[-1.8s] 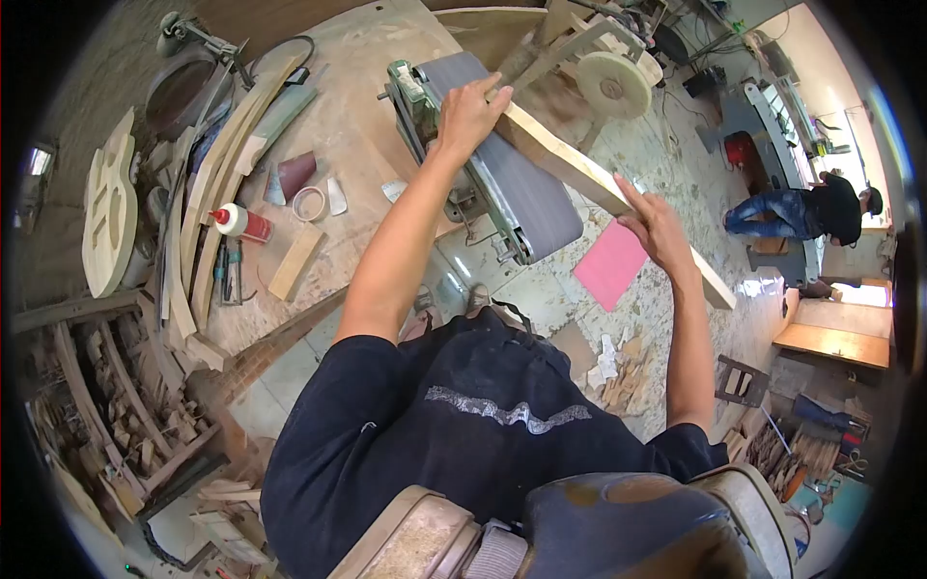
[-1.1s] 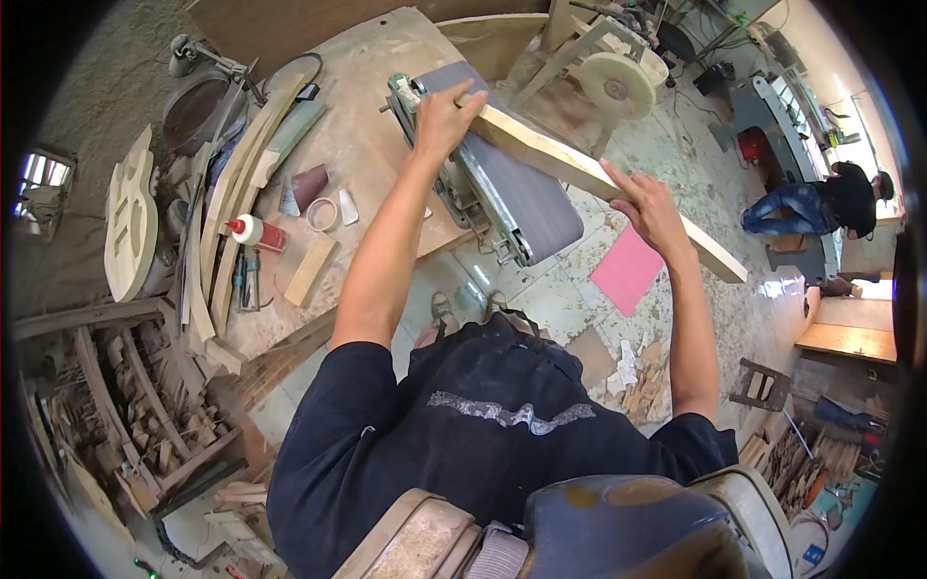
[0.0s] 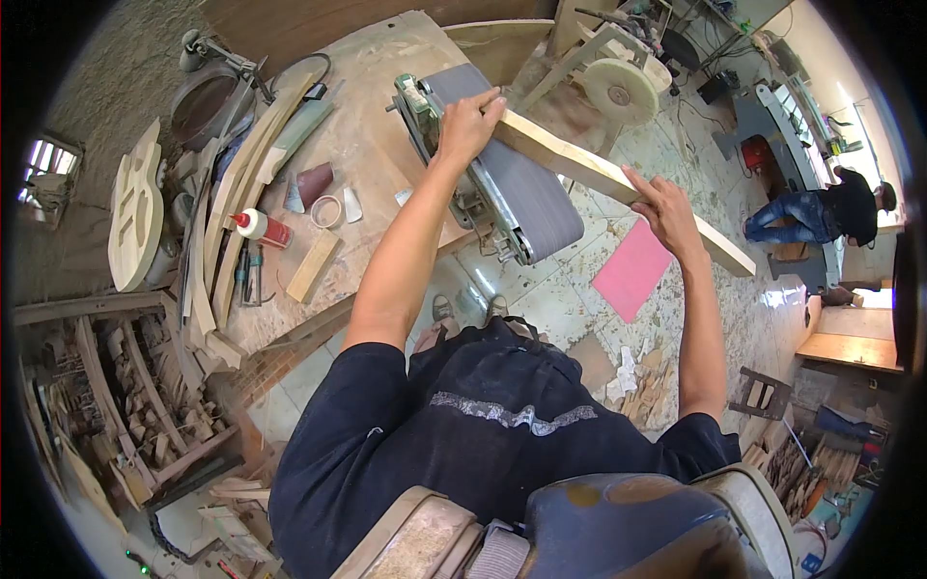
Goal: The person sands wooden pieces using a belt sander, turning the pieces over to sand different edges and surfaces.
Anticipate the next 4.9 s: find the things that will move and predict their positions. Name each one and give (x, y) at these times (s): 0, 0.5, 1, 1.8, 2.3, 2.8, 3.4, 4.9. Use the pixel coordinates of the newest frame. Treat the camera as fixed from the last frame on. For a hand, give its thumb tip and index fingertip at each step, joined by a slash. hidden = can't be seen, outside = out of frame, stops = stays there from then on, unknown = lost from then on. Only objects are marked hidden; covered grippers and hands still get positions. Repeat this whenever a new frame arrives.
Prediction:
long angled pale wooden piece: (620, 184) (603, 180) (608, 186) (599, 214) (590, 212) (619, 221) (626, 237) (602, 210)
left hand: (503, 101)/(496, 91) (474, 98)/(468, 88) (488, 97)/(477, 84) (513, 95)/(502, 84) (505, 93)/(492, 77) (533, 104)/(514, 87) (526, 36)/(570, 82) (541, 97)/(521, 71)
right hand: (637, 206)/(627, 167) (618, 202)/(604, 160) (621, 206)/(610, 166) (611, 242)/(609, 190) (603, 243)/(600, 190) (636, 255)/(639, 211) (652, 266)/(629, 246) (610, 230)/(609, 187)

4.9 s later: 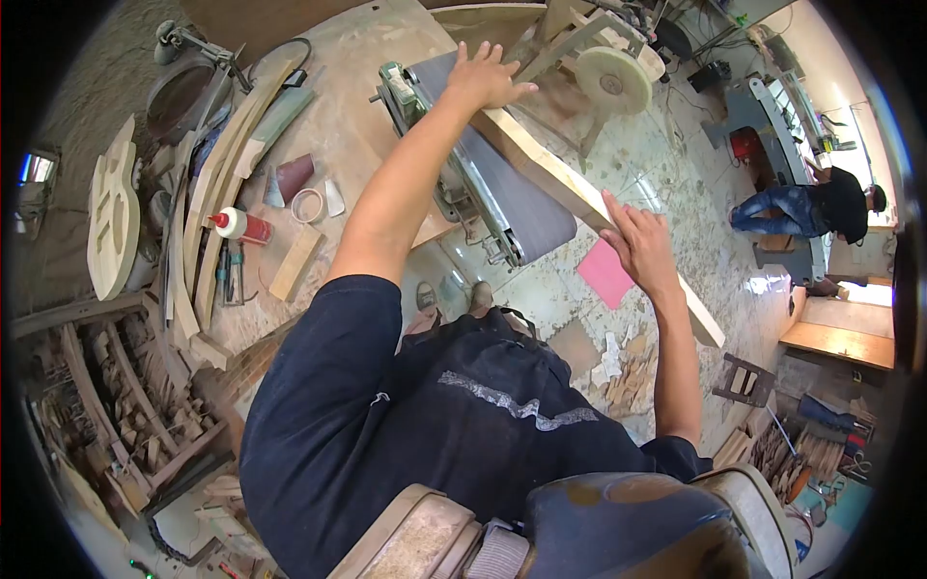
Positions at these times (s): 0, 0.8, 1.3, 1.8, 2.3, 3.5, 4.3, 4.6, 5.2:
long angled pale wooden piece: (597, 211) (612, 187) (607, 181) (613, 185) (611, 187) (601, 190) (618, 202) (639, 219) (648, 241)
right hand: (605, 234)/(606, 191) (625, 206)/(619, 169) (624, 199)/(616, 162) (628, 201)/(620, 165) (625, 204)/(618, 166) (614, 207)/(608, 169) (634, 223)/(630, 186) (659, 239)/(662, 204) (660, 277)/(622, 253)

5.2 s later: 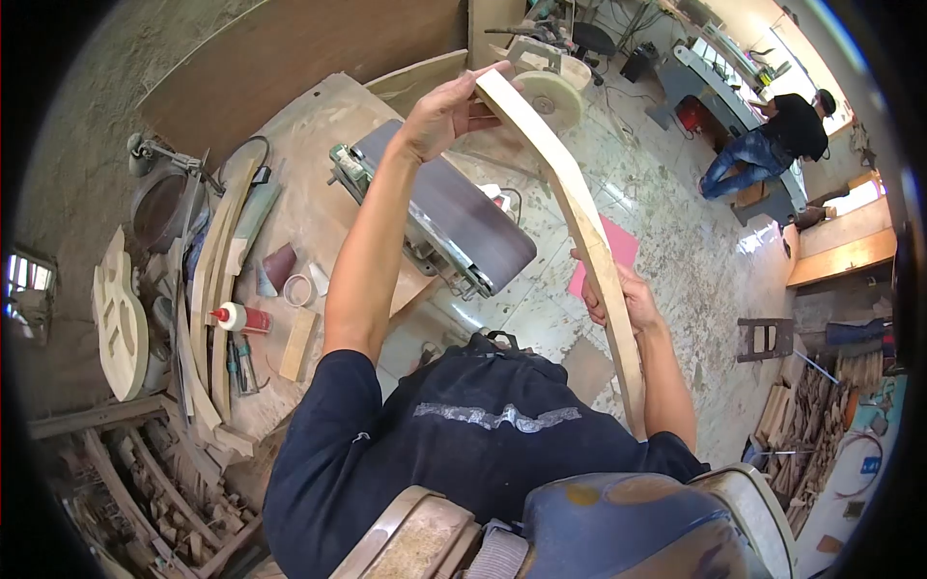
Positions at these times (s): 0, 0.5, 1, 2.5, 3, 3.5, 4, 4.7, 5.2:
long angled pale wooden piece: (588, 232) (566, 228) (549, 231) (546, 204) (544, 203) (553, 204) (545, 203) (569, 221) (558, 223)
left hand: (467, 66)/(509, 69) (456, 92)/(483, 75) (429, 93)/(435, 106) (449, 132)/(433, 116) (436, 135)/(419, 120) unknown
right hand: (614, 261)/(576, 253) (600, 253)/(570, 251) (567, 249)/(564, 215) (569, 220)/(555, 186) (562, 216)/(545, 183) (576, 216)/(561, 183) (569, 213)/(558, 181) (589, 232)/(554, 235) (566, 256)/(568, 221)

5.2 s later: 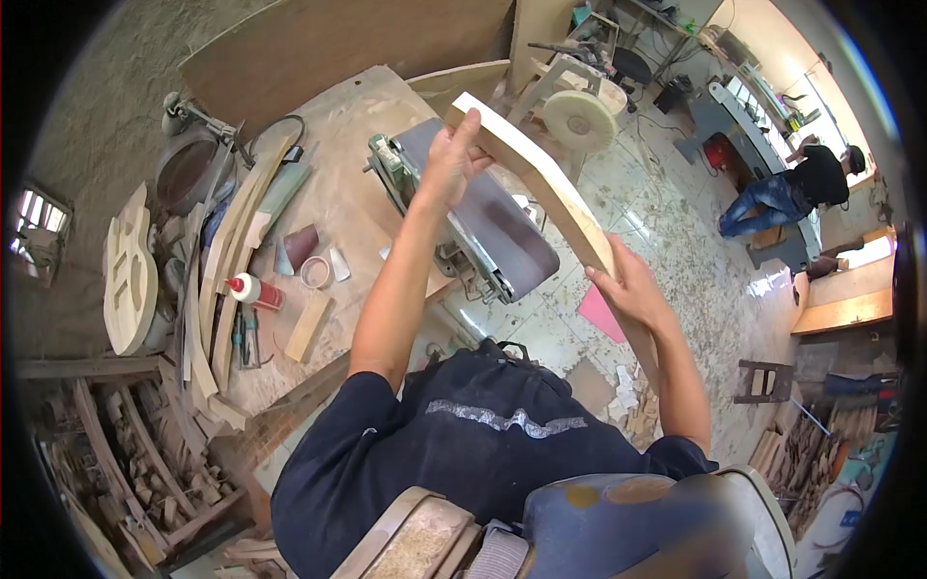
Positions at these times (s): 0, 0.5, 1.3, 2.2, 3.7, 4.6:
long angled pale wooden piece: (587, 239) (578, 258) (567, 235) (564, 216) (537, 247) (538, 239)
left hand: (468, 111)/(480, 117) (458, 166)/(463, 151) (441, 169)/(441, 157) (442, 169)/(441, 156) (426, 158)/(434, 148) (432, 162)/(437, 150)
right hand: (590, 271)/(595, 238) (585, 276)/(593, 262) (577, 252)/(589, 238) (586, 237)/(564, 195) (551, 269)/(535, 218) (558, 266)/(543, 217)

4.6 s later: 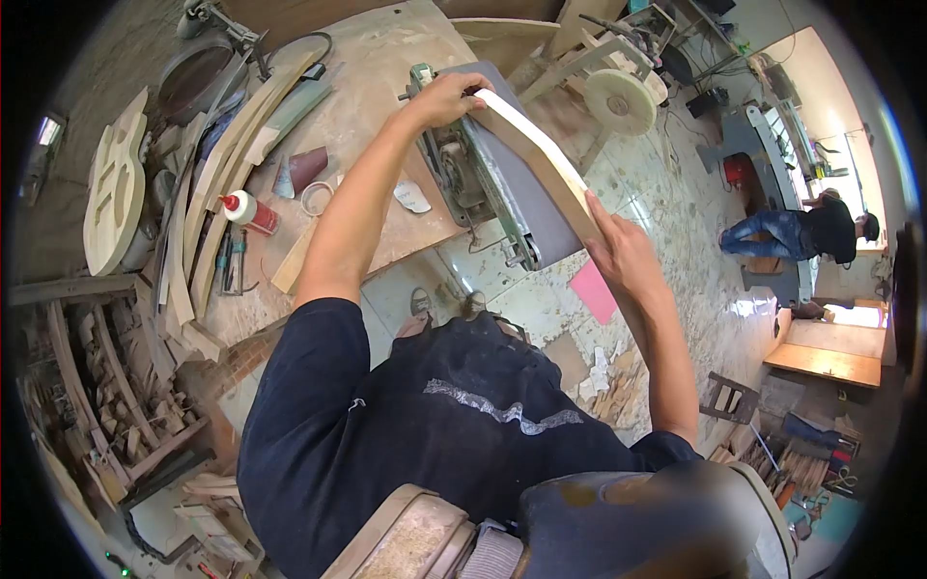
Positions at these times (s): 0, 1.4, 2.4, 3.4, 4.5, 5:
long angled pale wooden piece: (579, 211) (592, 213) (577, 235) (633, 243) (645, 107) (442, 190)
left hand: (481, 104)/(489, 93) (489, 114)/(495, 100) (501, 113)/(509, 100) (579, 59)/(604, 75) (679, 258)/(630, 204) (500, 306)/(464, 248)
right hand: (594, 244)/(592, 192) (609, 245)/(606, 192) (587, 270)/(594, 217) (656, 285)/(629, 269) (637, 242)/(608, 233) (629, 230)/(613, 238)

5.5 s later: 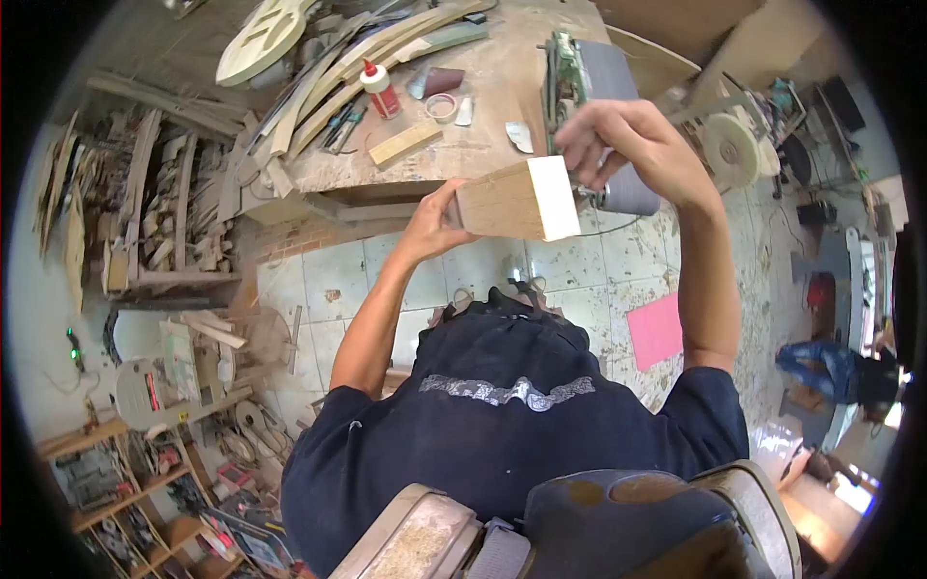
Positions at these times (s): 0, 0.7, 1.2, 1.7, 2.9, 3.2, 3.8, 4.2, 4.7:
long angled pale wooden piece: (510, 201) (590, 112) (642, 75) (630, 62) (630, 58) (632, 59) (642, 68) (634, 66) (634, 67)
left hand: (480, 234)/(476, 189) (551, 78)/(596, 64) (526, 90)/(524, 80) (493, 135)/(495, 131) (495, 154)/(498, 152) (492, 157)/(495, 155) stops
right hand: (592, 109)/(565, 149) (616, 193)/(630, 168) (628, 96)/(652, 101) (619, 90)/(644, 96) (617, 80)/(643, 89) stops

